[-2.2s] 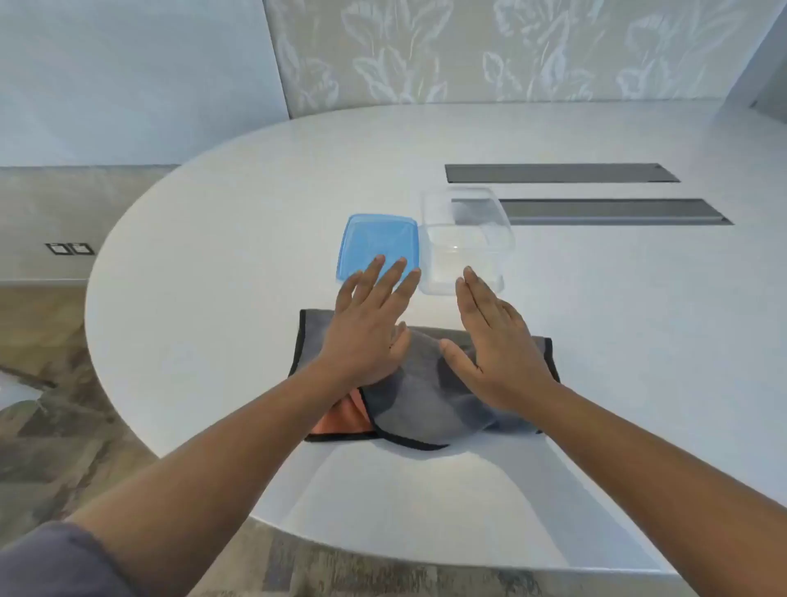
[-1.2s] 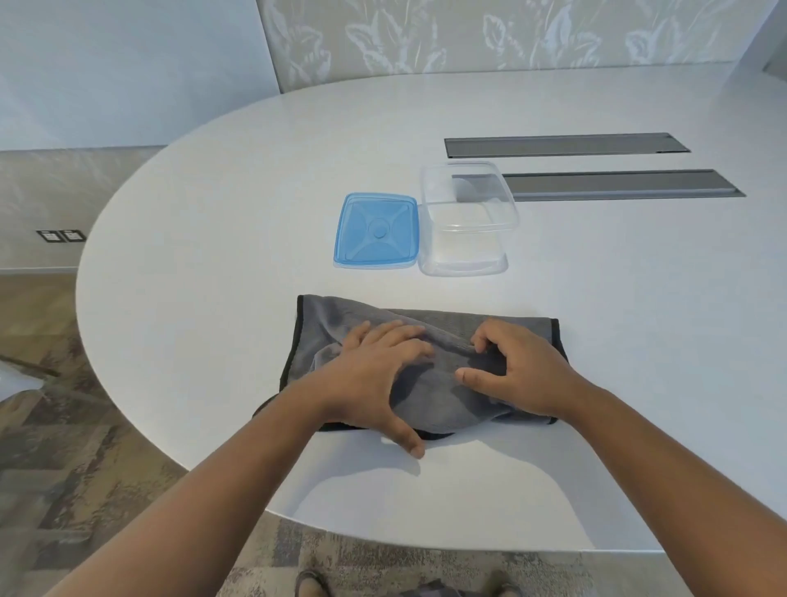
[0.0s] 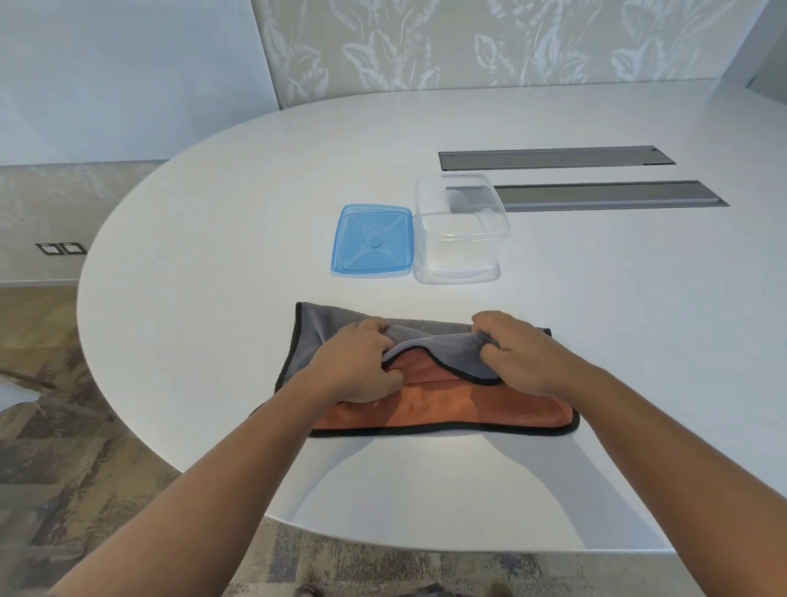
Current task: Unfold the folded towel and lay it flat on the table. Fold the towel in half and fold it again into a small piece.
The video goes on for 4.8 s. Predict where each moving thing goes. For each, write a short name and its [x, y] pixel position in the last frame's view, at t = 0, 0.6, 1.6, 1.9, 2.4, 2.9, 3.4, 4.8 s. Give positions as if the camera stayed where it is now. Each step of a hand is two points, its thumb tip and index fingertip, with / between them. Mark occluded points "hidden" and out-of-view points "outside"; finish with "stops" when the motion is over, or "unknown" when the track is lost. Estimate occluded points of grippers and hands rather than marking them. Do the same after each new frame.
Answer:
grey and orange towel: [421, 372] [440, 419] [442, 407] [442, 398] [442, 395] [442, 393] [441, 396] [439, 401]
left hand: [402, 376]/[391, 373] [363, 360]/[373, 357] [431, 356]/[403, 348] [432, 372]/[403, 321] [432, 374]/[399, 316] [423, 372]/[394, 338] [421, 390]/[389, 325] [330, 282]/[317, 282]
right hand: [493, 349]/[489, 351] [506, 359]/[507, 363] [470, 347]/[470, 348] [468, 344]/[480, 322] [469, 370]/[477, 311] [467, 346]/[487, 304] [472, 353]/[484, 316] [519, 297]/[523, 277]

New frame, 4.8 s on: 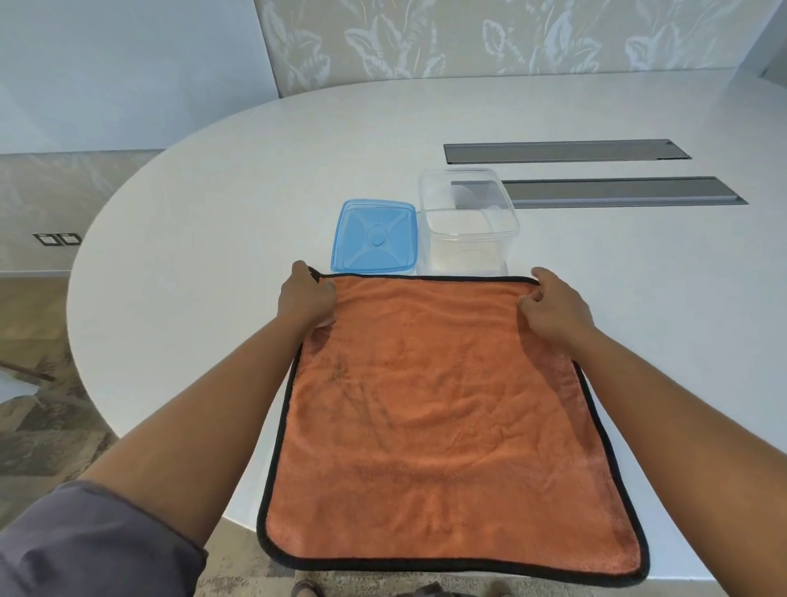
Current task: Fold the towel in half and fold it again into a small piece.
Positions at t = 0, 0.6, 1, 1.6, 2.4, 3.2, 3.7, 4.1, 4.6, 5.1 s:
grey and orange towel: [443, 409] [442, 408] [444, 395] [435, 377] [440, 350] [439, 352] [439, 358] stops
left hand: [329, 282]/[316, 282] [320, 283]/[322, 280] [317, 265]/[320, 267] [326, 277]/[330, 281] [330, 302]/[328, 276] [337, 328]/[338, 293] [330, 342]/[330, 301] [327, 354]/[326, 310] [327, 363]/[324, 314] [334, 392]/[332, 317]
right hand: [527, 301]/[531, 278] [529, 294]/[525, 291] [539, 277]/[536, 276] [531, 288]/[554, 280] [524, 287]/[525, 284] [551, 329]/[550, 287] [536, 354]/[537, 323] [544, 382]/[543, 330] [560, 390]/[550, 332] [556, 420]/[545, 331]

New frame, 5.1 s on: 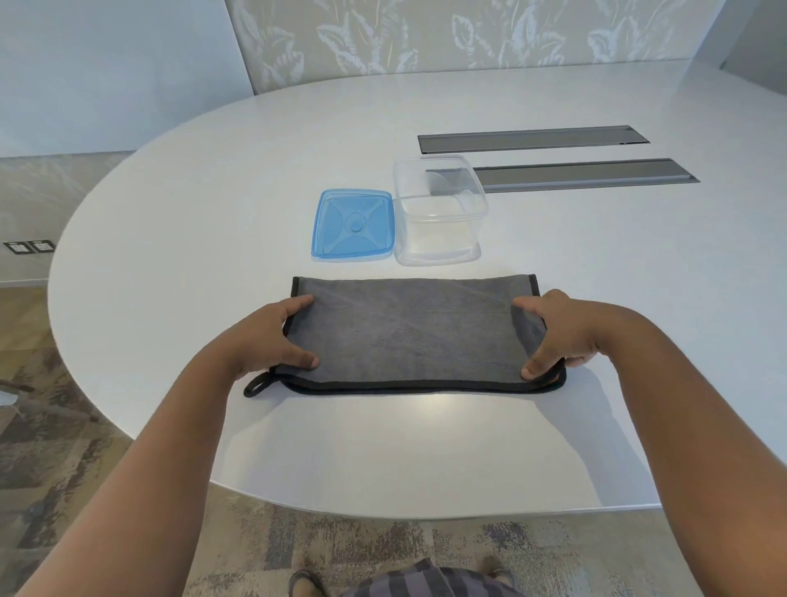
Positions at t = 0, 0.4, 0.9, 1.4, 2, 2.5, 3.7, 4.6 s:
grey and orange towel: [418, 334] [417, 334] [417, 334] [416, 332] [416, 332] [416, 332] [415, 330] [462, 311]
left hand: [318, 366]/[314, 297] [318, 306]/[298, 273] [394, 319]/[390, 290] [396, 313]/[383, 279] [382, 306]/[366, 276] [427, 336]/[412, 292] [312, 303]/[299, 305] [465, 245]/[451, 232]
right hand: [525, 378]/[515, 301] [501, 303]/[514, 283] [533, 287]/[519, 262] [488, 292]/[488, 271] [465, 312]/[500, 282] [448, 326]/[474, 291] [402, 294]/[415, 262] [437, 297]/[423, 298]

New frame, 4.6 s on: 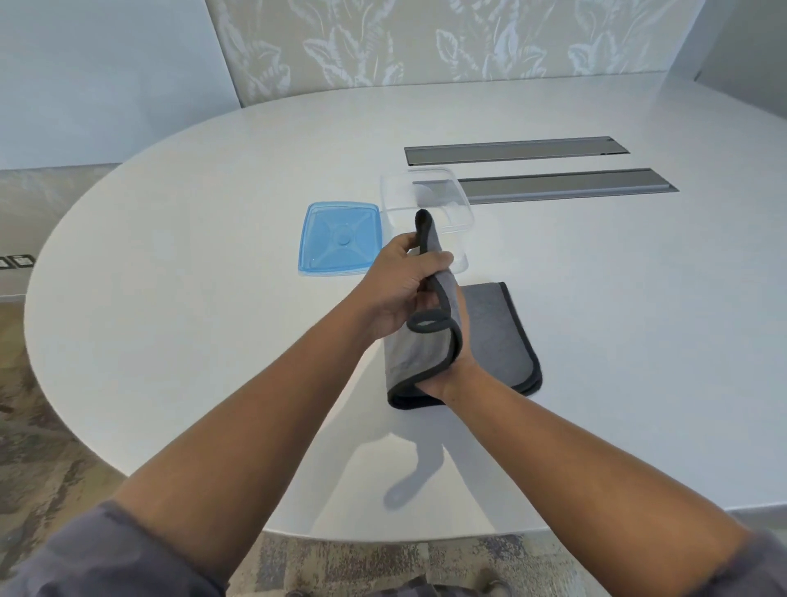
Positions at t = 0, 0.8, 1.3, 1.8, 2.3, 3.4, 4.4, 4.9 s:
grey and orange towel: [449, 326] [432, 344] [432, 345] [429, 345] [429, 347] [419, 343] [406, 338] [421, 343]
left hand: [450, 260]/[437, 247] [418, 304]/[417, 286] [449, 336]/[434, 296] [447, 348]/[427, 289] [440, 369]/[426, 310] [385, 333]/[374, 294] [393, 312]/[403, 274] [440, 317]/[427, 287]
right hand: [424, 312]/[410, 313] [460, 318]/[442, 303] [489, 328]/[466, 313] [418, 314]/[425, 299] [424, 318]/[443, 291] [388, 295]/[405, 274] [399, 302]/[380, 295] [446, 300]/[412, 292]

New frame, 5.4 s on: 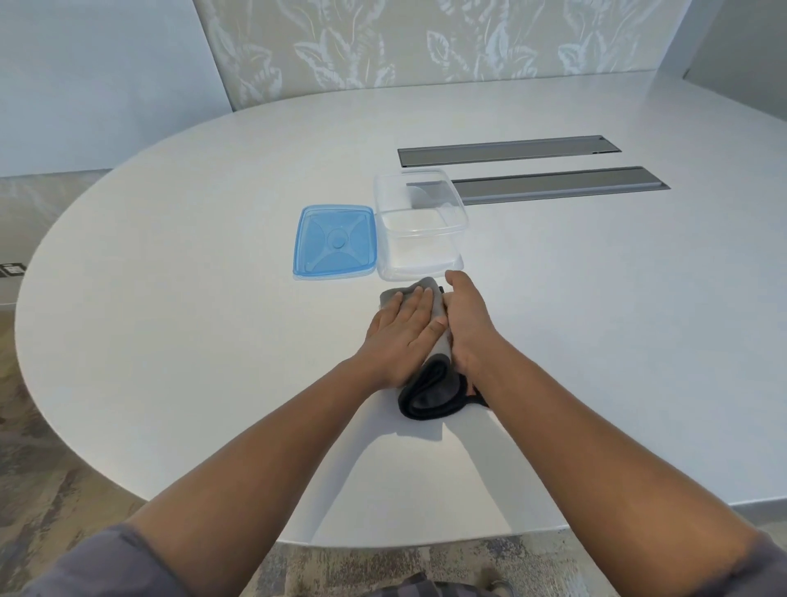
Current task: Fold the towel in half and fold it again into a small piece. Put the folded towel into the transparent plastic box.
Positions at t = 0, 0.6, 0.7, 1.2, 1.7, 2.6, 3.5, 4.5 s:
grey and orange towel: [423, 348] [436, 348] [436, 349] [437, 349] [433, 346] [439, 339] [428, 124] [423, 177]
left hand: [436, 319]/[427, 290] [462, 332]/[444, 289] [466, 335]/[446, 291] [476, 343]/[451, 293] [459, 361]/[457, 299] [415, 301]/[389, 289] [426, 158]/[409, 151] [416, 225]/[403, 196]
right hand: [440, 278]/[413, 293] [455, 321]/[438, 319] [455, 323]/[438, 317] [466, 317]/[454, 299] [440, 312]/[435, 313] [439, 318]/[450, 299] [445, 148]/[436, 164] [441, 212]/[438, 210]

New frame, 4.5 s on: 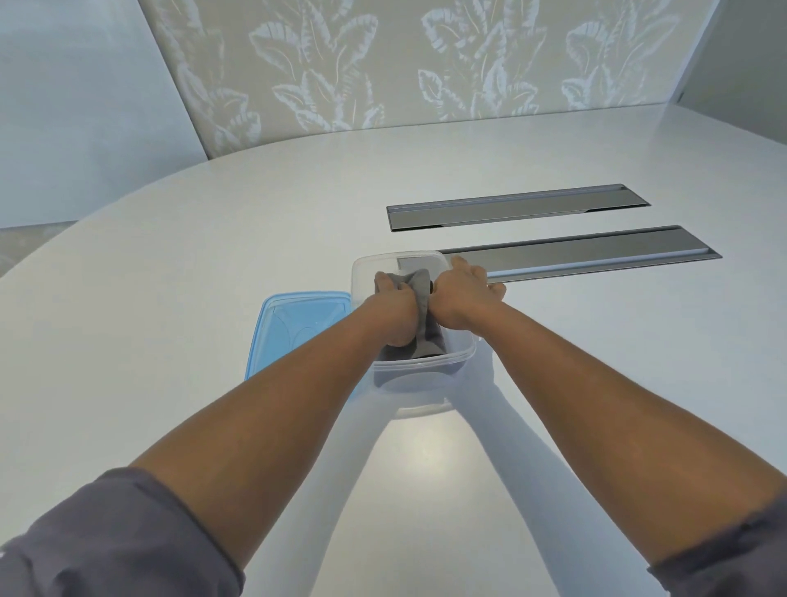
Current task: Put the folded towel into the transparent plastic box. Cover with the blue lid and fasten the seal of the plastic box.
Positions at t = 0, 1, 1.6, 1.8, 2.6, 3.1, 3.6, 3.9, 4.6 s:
grey and orange towel: [412, 322] [399, 336] [363, 406] stops
blue plastic lid: [303, 342] [303, 342] [303, 342] [301, 348] [293, 308] [307, 269] [376, 284] [389, 305] [385, 323]
left hand: [409, 324]/[392, 283] [445, 332]/[428, 299] [336, 288]/[347, 292] [356, 334]/[333, 310] [318, 283]/[317, 248] [301, 236]/[277, 173] [331, 276]/[331, 266] [332, 285]/[352, 285] [334, 304]/[340, 296]
right hand: [441, 308]/[437, 301] [449, 307]/[443, 269] [426, 308]/[440, 279] [430, 308]/[440, 279] [439, 316]/[442, 280] [413, 323]/[427, 281] [425, 270]/[415, 277] [431, 285]/[417, 272] [419, 295]/[430, 271]

